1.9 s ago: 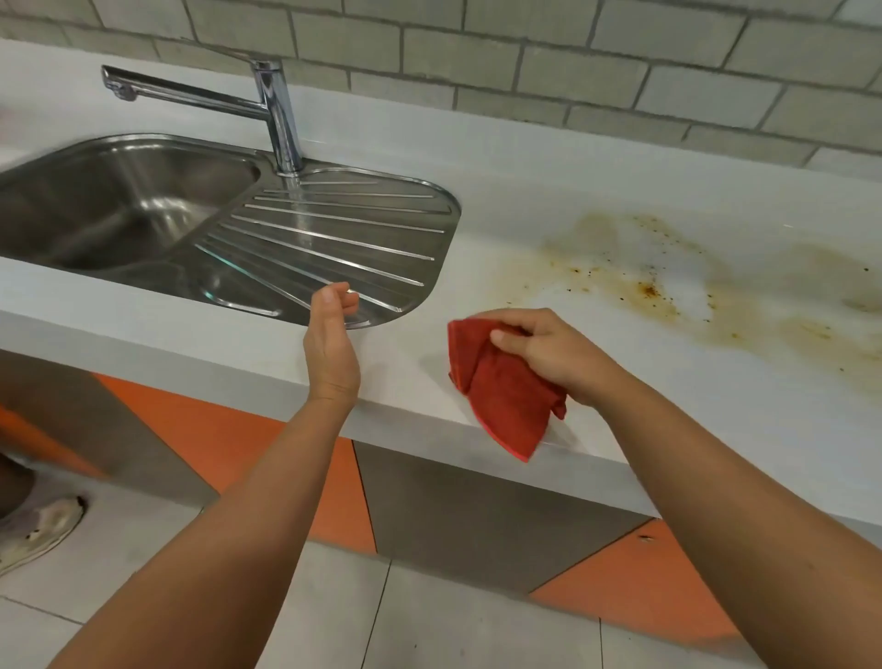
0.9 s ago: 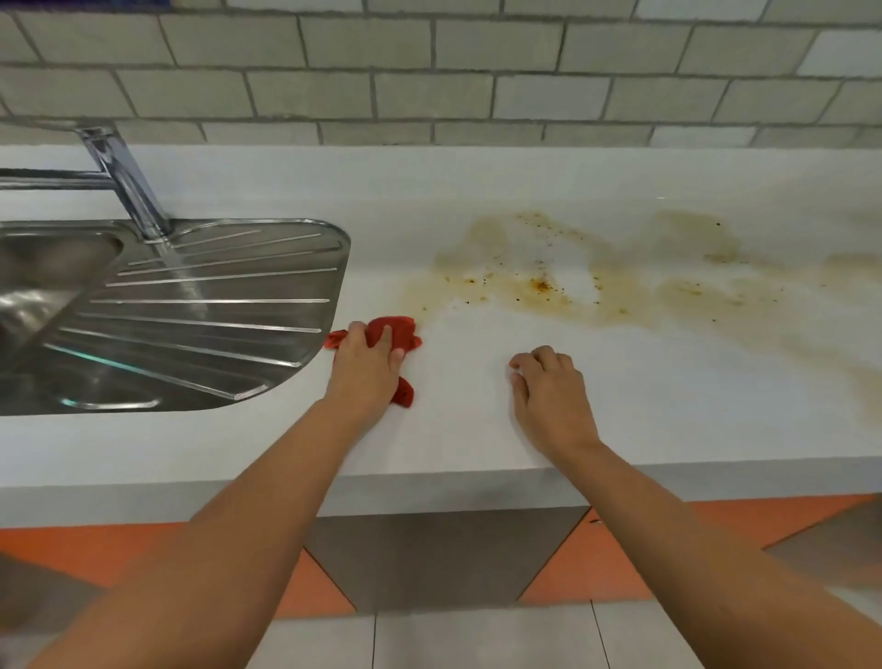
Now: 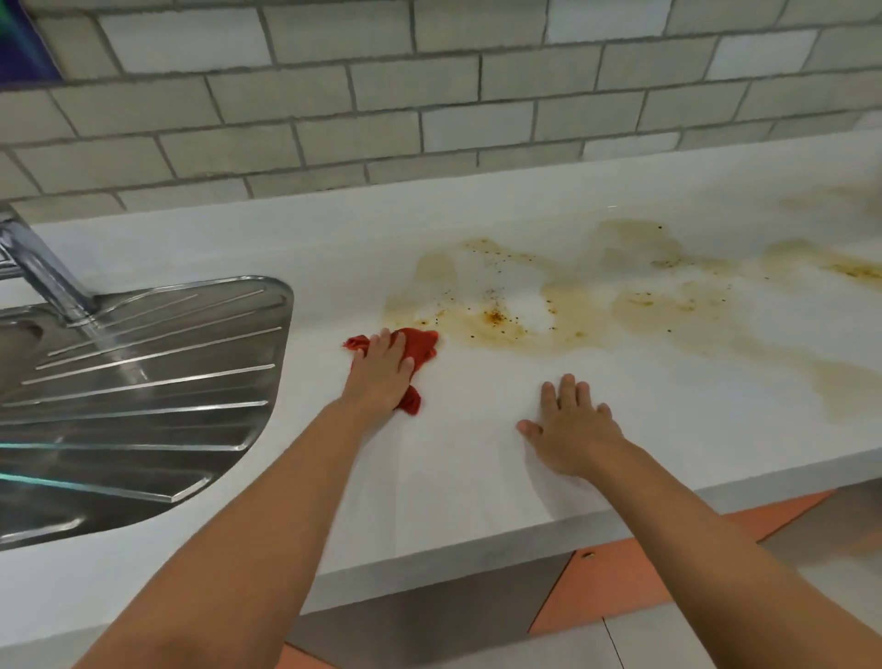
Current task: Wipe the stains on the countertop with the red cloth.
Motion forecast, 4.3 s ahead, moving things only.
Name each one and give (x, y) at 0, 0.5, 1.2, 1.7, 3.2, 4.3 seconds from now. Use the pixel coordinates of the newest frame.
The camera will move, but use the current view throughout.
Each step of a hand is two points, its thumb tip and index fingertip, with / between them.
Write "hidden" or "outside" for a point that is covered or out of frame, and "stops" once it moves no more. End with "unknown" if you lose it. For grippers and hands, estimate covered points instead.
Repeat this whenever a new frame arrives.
red cloth: (395, 361) (400, 351) (457, 454) (565, 529) (389, 397) (452, 361)
left hand: (407, 355)/(404, 335) (409, 344)/(414, 326) (468, 453)/(489, 407) (584, 531)/(601, 473) (421, 395)/(419, 360) (479, 362)/(487, 332)
right hand: (523, 418)/(549, 378) (512, 406)/(551, 380) (573, 392)/(566, 377) (610, 403)/(614, 413) (584, 382)/(615, 378) (563, 381)/(612, 368)

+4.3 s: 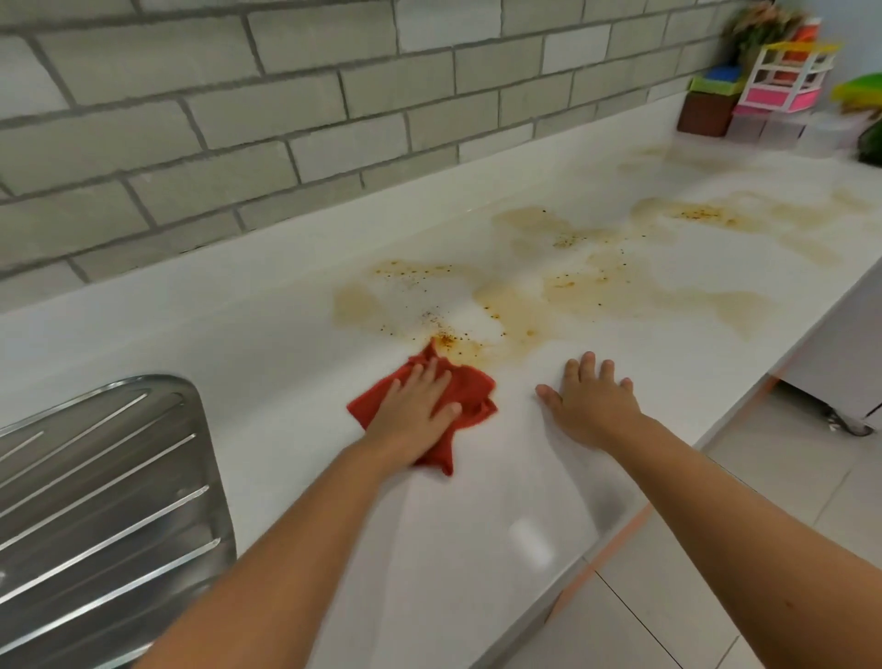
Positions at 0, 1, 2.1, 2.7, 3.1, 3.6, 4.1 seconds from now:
red cloth: (425, 403) (427, 357) (537, 380) (589, 435) (524, 433) (451, 377) (423, 361)
left hand: (456, 394)/(447, 359) (461, 345)/(439, 322) (582, 373)/(549, 344) (455, 367)/(450, 341) (344, 347)/(336, 329) (225, 331)/(255, 332) (221, 333)/(250, 330)
right hand: (541, 384)/(573, 355) (560, 396)/(570, 359) (657, 353)/(636, 345) (554, 428)/(567, 380) (507, 420)/(488, 384) (408, 379)/(405, 351) (382, 366)/(379, 339)

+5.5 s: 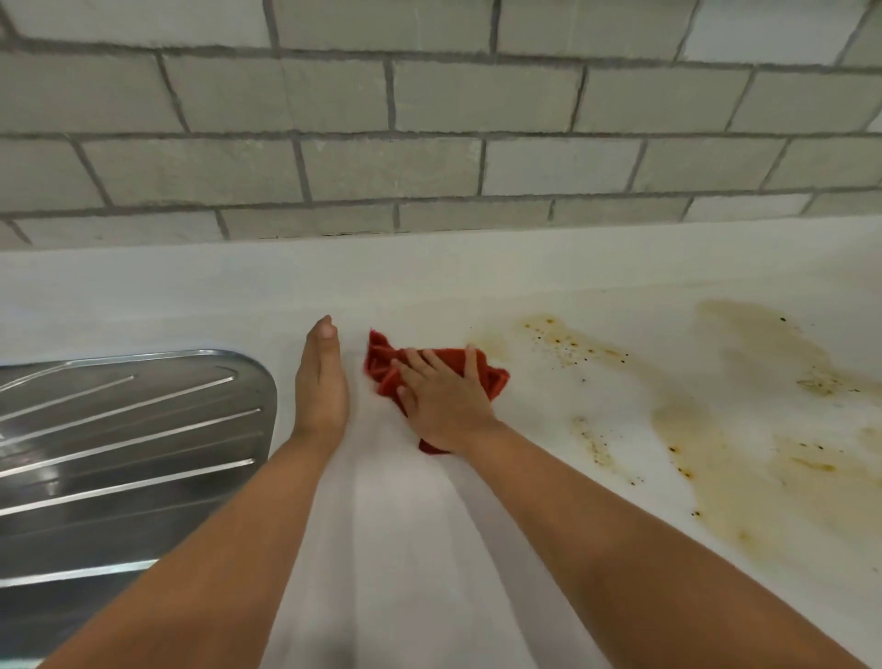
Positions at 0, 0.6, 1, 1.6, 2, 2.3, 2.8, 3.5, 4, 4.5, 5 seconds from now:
red cloth: (436, 383) (413, 336) (507, 350) (555, 328) (566, 315) (465, 365) (551, 390) (682, 532) (616, 434) (602, 409) (580, 346)
left hand: (321, 326)/(327, 314) (323, 325)/(330, 312) (331, 325)/(339, 314) (336, 325)/(344, 313) (345, 326)/(363, 325) (342, 327)/(364, 334) (340, 327)/(355, 329) (466, 372)/(468, 364) (469, 374)/(469, 364) (465, 347)/(459, 337) (452, 344)/(451, 337)
right hand: (404, 384)/(398, 355) (383, 329)/(381, 309) (476, 346)/(479, 320) (520, 319)/(532, 301) (529, 303)/(549, 288) (430, 368)/(419, 343) (512, 382)/(510, 349) (640, 520)/(615, 455) (569, 420)/(572, 382) (559, 392)/(567, 359) (555, 337)/(542, 317)

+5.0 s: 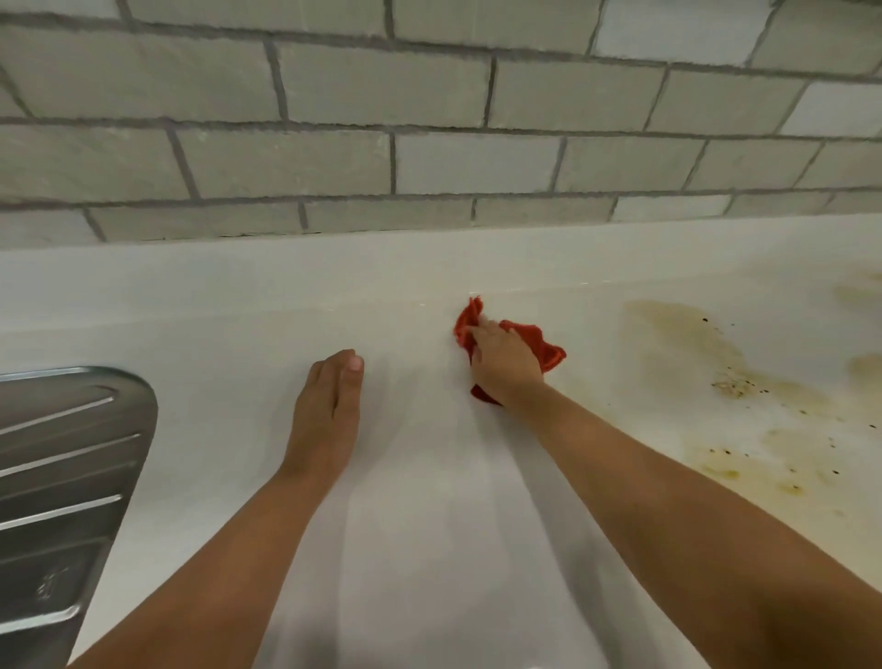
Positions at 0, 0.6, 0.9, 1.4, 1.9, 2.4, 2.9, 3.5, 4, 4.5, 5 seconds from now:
red cloth: (506, 352) (542, 316) (534, 374) (690, 571) (558, 553) (451, 456) (374, 453) (529, 559) (580, 463) (600, 550) outside
left hand: (352, 358)/(358, 349) (357, 360)/(355, 346) (358, 361)/(358, 349) (367, 363)/(365, 355) (503, 445)/(513, 425) (495, 460)/(464, 402) (420, 458)/(397, 408) (576, 591)/(567, 496) (614, 460)/(599, 417) (672, 569)/(614, 482) outside
right hand: (479, 344)/(469, 323) (507, 301)/(525, 285) (506, 373)/(486, 349) (651, 565)/(613, 468) (501, 508)/(492, 439) (641, 601)/(609, 541) (601, 586)/(599, 560) (716, 623)/(678, 568) outside outside outside

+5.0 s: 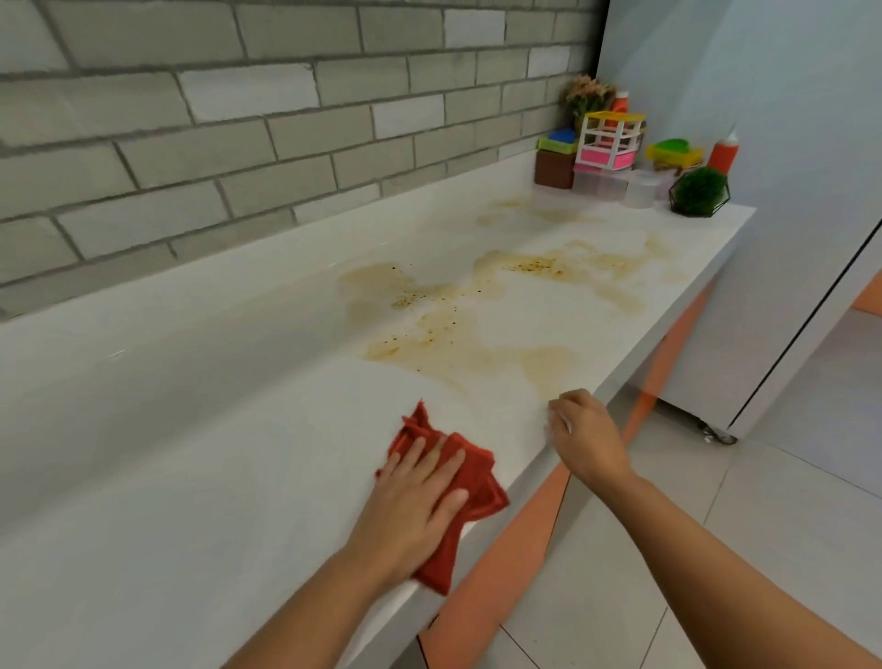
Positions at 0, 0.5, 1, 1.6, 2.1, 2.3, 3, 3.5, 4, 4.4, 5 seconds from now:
red cloth: (440, 490) (439, 382) (412, 384) (473, 395) (568, 399) (513, 375) (558, 380) (509, 362) (457, 352) (417, 378) (419, 365)
left hand: (471, 491)/(464, 433) (461, 371)/(446, 352) (433, 369)/(412, 351) (499, 380)/(470, 355) (602, 394)/(583, 360) (544, 366)/(515, 343) (372, 354)/(362, 330) (281, 343)/(278, 342) (267, 342)/(271, 343) (268, 341)/(273, 342) (260, 341)/(266, 340)
right hand: (555, 413)/(549, 411) (553, 413)/(542, 412) (584, 386)/(573, 376) (611, 358)/(598, 360) (648, 331)/(623, 339) (659, 336)/(630, 350) (504, 361)/(537, 332) (467, 347)/(473, 322) (417, 337)/(416, 315) (375, 365)/(371, 341) (373, 358)/(373, 331)

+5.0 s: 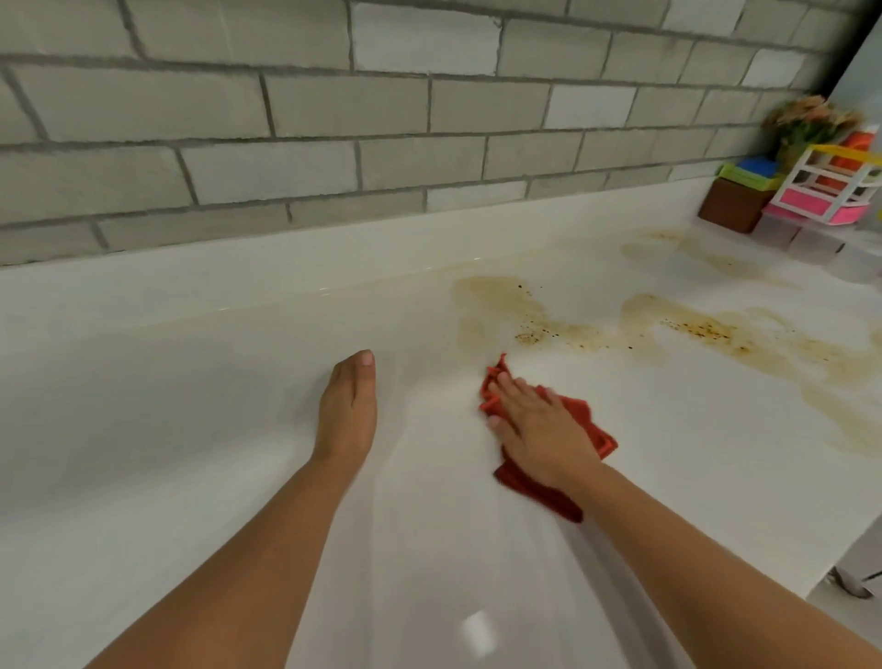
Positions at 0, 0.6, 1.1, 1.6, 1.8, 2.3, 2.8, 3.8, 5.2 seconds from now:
red cloth: (546, 439) (552, 432) (479, 399) (451, 352) (493, 391) (437, 356) (421, 300) (618, 566) (648, 514)
left hand: (362, 356)/(366, 350) (363, 344)/(365, 337) (344, 331)/(343, 322) (340, 329)/(336, 318) (340, 329)/(337, 318) (336, 329)/(334, 320) (338, 328)/(333, 315) (438, 383)/(441, 369) (641, 426)/(602, 403)
right hand: (491, 412)/(493, 372) (504, 404)/(491, 370) (428, 384)/(419, 354) (406, 338)/(402, 316) (448, 382)/(427, 361) (396, 340)/(384, 320) (389, 285)/(406, 271) (564, 563)/(525, 511) (655, 415)/(630, 384)

